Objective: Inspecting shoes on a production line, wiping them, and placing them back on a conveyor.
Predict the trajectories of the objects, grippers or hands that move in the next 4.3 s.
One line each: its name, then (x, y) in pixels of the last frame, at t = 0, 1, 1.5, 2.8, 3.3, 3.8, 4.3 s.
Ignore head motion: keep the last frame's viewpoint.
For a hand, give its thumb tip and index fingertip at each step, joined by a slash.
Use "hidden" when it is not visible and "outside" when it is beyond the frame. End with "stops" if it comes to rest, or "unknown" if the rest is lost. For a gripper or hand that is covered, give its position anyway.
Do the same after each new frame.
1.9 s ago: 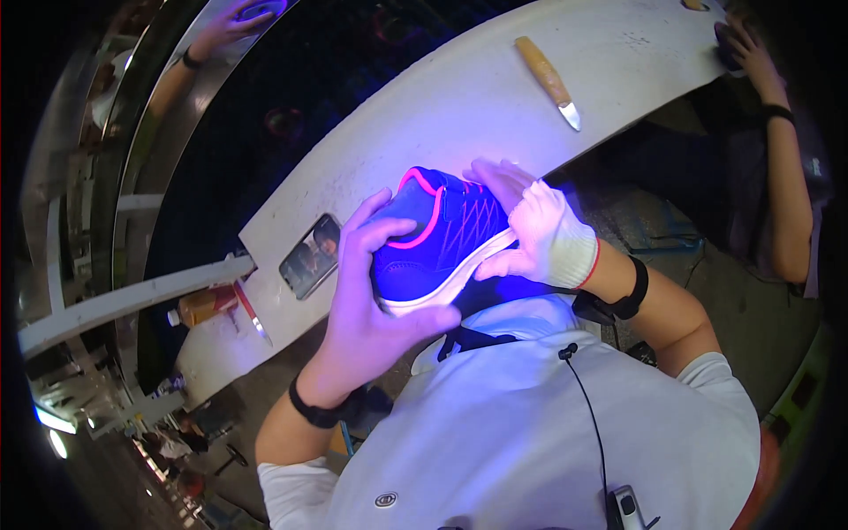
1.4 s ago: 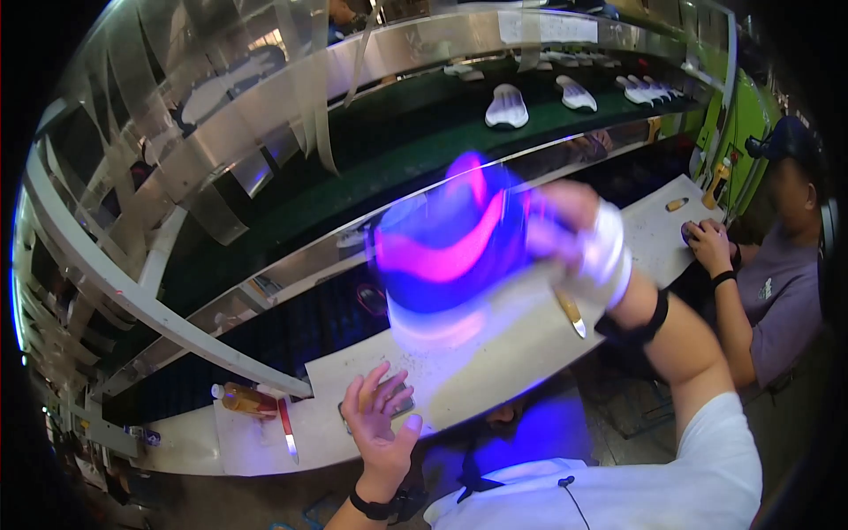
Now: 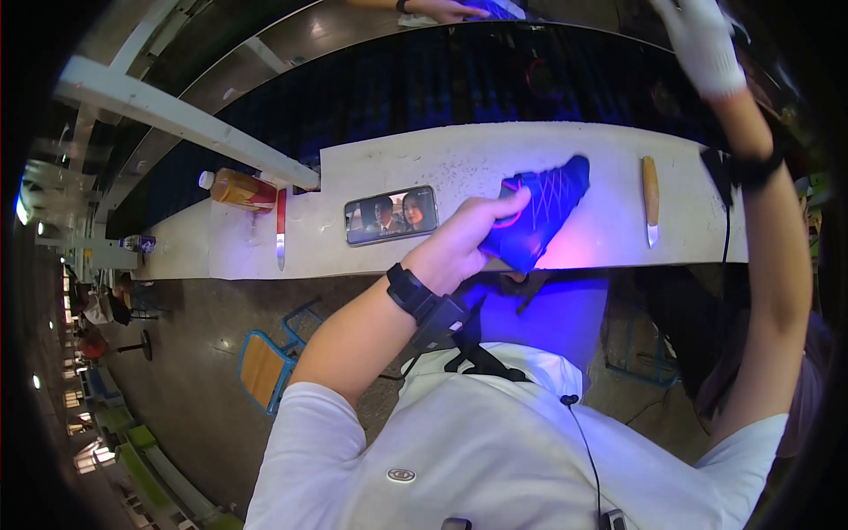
navy sneaker upper with pink laces: (541, 209) (554, 235) (549, 257) (495, 256) (476, 262) (476, 267) (581, 266)
white and navy shoe sole: hidden (600, 286) (599, 299) (570, 265) (525, 260) (506, 281) (605, 293)
left hand: (536, 187)/(548, 197) (542, 273)/(535, 253) (548, 332)/(515, 300) (505, 339)/(507, 263) (463, 315)/(453, 273) (459, 315)/(446, 240) (545, 316)/(553, 280)
right hand: (689, 13)/outside (590, 310)/(614, 287) (556, 324)/(591, 304) (507, 309)/(533, 283) (500, 304)/(536, 275) (506, 282)/(515, 272) (572, 351)/(603, 279)

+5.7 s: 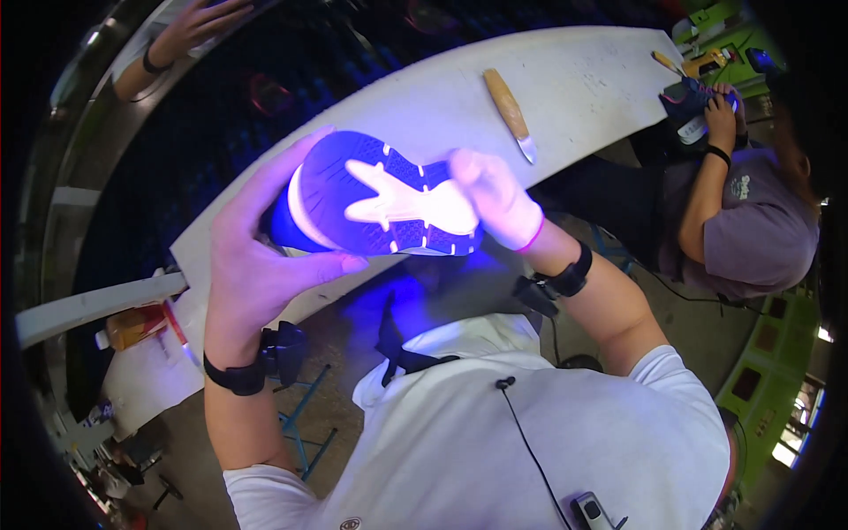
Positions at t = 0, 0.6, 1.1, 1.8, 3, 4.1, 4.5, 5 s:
navy sneaker upper with pink laces: (294, 223) (319, 216) (407, 182) (362, 260) hidden hidden hidden hidden
white and navy shoe sole: (391, 199) (357, 170) (434, 157) (394, 289) hidden hidden hidden hidden
navy sneaker upper with pink laces: (269, 93) (269, 93) (269, 93) (269, 93) (240, 118) (367, 179) (387, 201) (391, 241)
white and navy shoe sole: hidden hidden hidden hidden hidden (513, 152) (508, 178) (425, 289)
left hand: (367, 264)/(329, 144) (345, 232)/(308, 194) (435, 230)/(369, 166) (382, 332)/(339, 260) (242, 115)/(211, 128) (439, 153)/(413, 141) (427, 227)/(376, 210) (412, 317)/(380, 304)
right hand: (451, 169)/(426, 160) (328, 97)/(313, 110) (407, 134)/(387, 128) (400, 302)/(400, 196) outside (561, 114)/(551, 97) (562, 175)/(541, 152) (432, 298)/(460, 263)

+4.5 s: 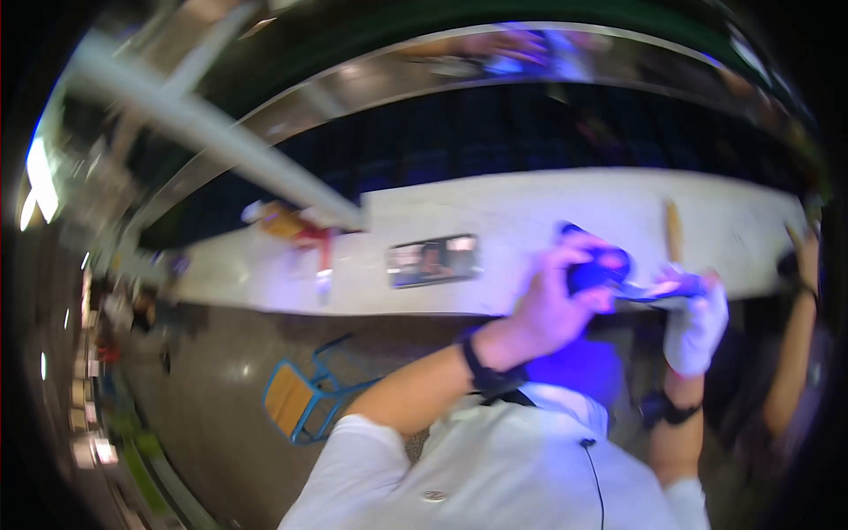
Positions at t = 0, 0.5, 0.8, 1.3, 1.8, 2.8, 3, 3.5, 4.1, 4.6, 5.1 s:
navy sneaker upper with pink laces: (594, 262) (592, 286) (586, 295) (592, 286) (553, 291) (522, 293) (540, 292) (601, 303) (628, 300) (568, 254) (556, 241)
white and navy shoe sole: (662, 288) (591, 329) (580, 342) (574, 336) (521, 340) (518, 329) (522, 341) (604, 346) (633, 331) (616, 282) (613, 238)
left hand: (610, 291)/(589, 263) (575, 342)/(559, 323) (566, 358)/(539, 328) (564, 329)/(565, 297) (540, 375)/(533, 311) (501, 340)/(494, 270) (498, 337)/(516, 282) (594, 359)/(583, 327) (615, 338)/(607, 312) (583, 292)/(597, 234) (556, 279)/(550, 230)
right hand: (694, 298)/(687, 280) (595, 335)/(617, 324) (573, 358)/(610, 338) (555, 350)/(592, 329) (532, 351)/(558, 323) (526, 332)/(545, 312) (542, 329)/(573, 306) (592, 372)/(617, 317) (656, 345)/(676, 319) (663, 280)/(646, 281) (637, 188)/(614, 191)

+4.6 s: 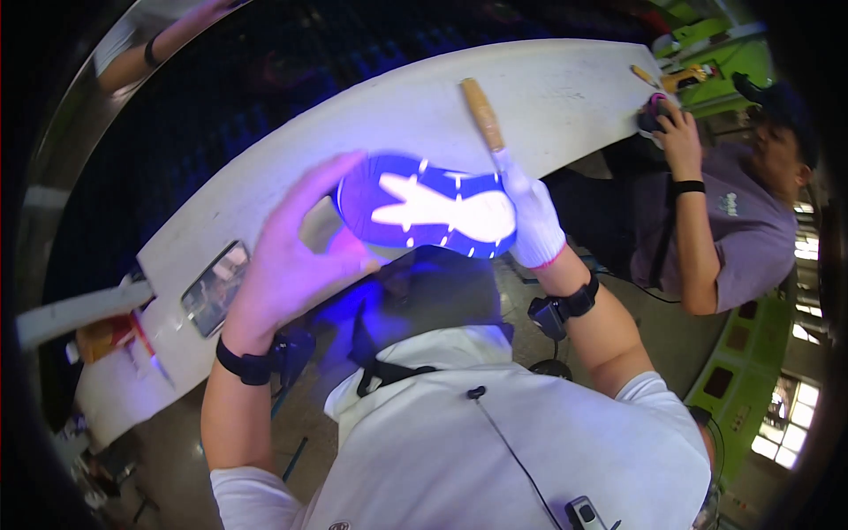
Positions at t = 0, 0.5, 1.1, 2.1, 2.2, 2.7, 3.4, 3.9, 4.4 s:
navy sneaker upper with pink laces: (347, 205) (307, 218) (389, 170) (293, 258) (307, 241) hidden hidden hidden hidden
white and navy shoe sole: (427, 208) (384, 172) (417, 145) (330, 289) (347, 274) hidden hidden hidden hidden
navy sneaker upper with pink laces: hidden hidden (241, 87) (241, 87) (241, 87) (241, 87) (235, 116) (342, 154) (359, 205)
left hand: (383, 251)/(367, 168) (335, 260)/(302, 199) (418, 226)/(343, 153) (295, 295)/(259, 243) (305, 277)/(271, 220) (280, 189)/(231, 136) (233, 97)/(236, 104) (294, 141)/(309, 147) (369, 169)/(345, 148)
right hand: (491, 175)/(470, 182) (394, 85)/(359, 107) (390, 115)/(372, 117) (370, 277)/(337, 242) (385, 264)/(346, 221) unknown

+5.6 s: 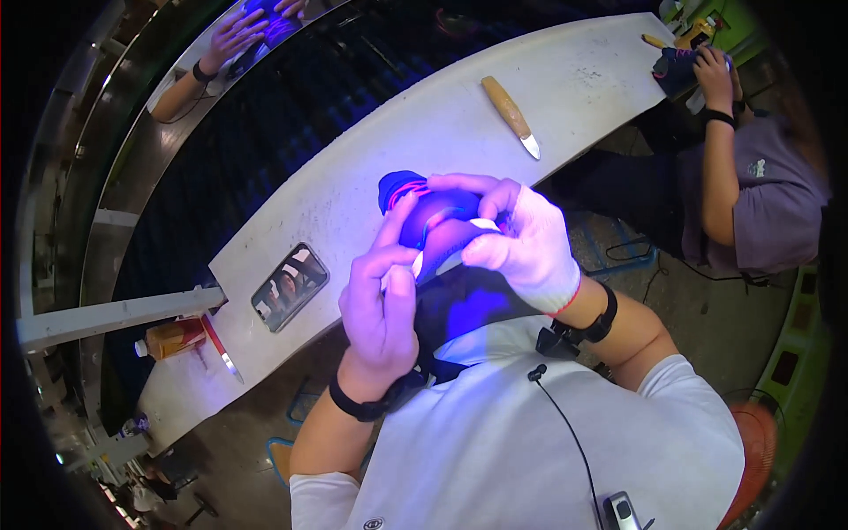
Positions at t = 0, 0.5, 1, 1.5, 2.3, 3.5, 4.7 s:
navy sneaker upper with pink laces: (427, 209) (413, 228) (421, 206) (388, 224) (368, 265) (475, 194) (335, 213)
white and navy shoe sole: (453, 245) (455, 286) (428, 309) (380, 339) (404, 304) (530, 253) (400, 163)
left hand: (424, 271)/(412, 252) (446, 304)/(404, 292) (399, 301)/(392, 254) (420, 340)/(380, 274) (386, 316)/(324, 260) (504, 263)/(478, 239) (377, 239)/(343, 199)
right hand: (460, 250)/(481, 226) (455, 296)/(486, 253) (432, 315)/(451, 265) (417, 298)/(420, 274) (408, 302)/(412, 276) (532, 238)/(553, 197) (390, 103)/(380, 115)

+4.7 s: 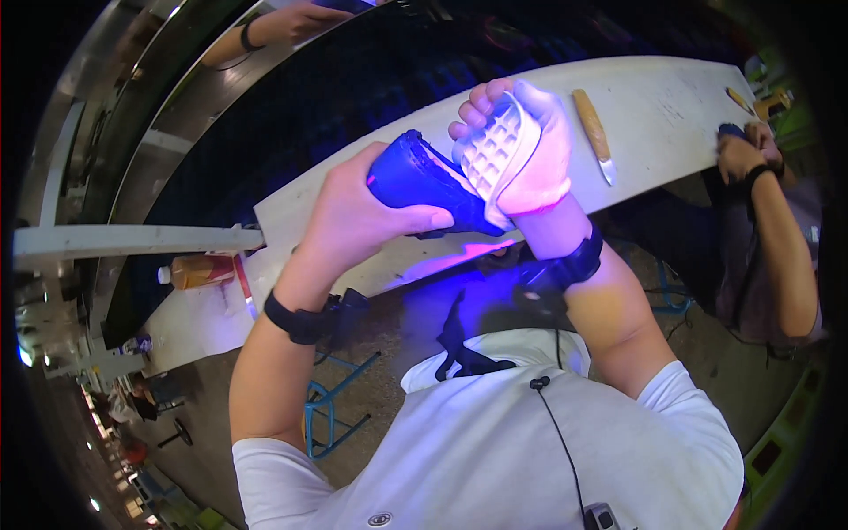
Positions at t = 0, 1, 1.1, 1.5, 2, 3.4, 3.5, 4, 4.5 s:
navy sneaker upper with pink laces: (424, 185) (497, 268) (464, 246) (433, 244) hidden hidden hidden hidden hidden
white and navy shoe sole: (498, 152) (530, 297) (487, 299) (473, 279) hidden hidden hidden hidden hidden
navy sneaker upper with pink laces: hidden hidden hidden hidden (464, 21) (464, 21) (464, 21) (485, 36) (524, 167)
left hand: (451, 221)/(421, 172) (484, 292)/(495, 230) (461, 339)/(465, 231) (428, 298)/(378, 226) (442, 282)/(411, 243) (442, 121)/(411, 91) (456, 74)/(419, 63) (444, 54)/(442, 57) (454, 224)/(439, 184)
right hand: (494, 90)/(482, 99) (517, 318)/(497, 221) (500, 315)/(498, 213) (513, 243)/(495, 208) unknown

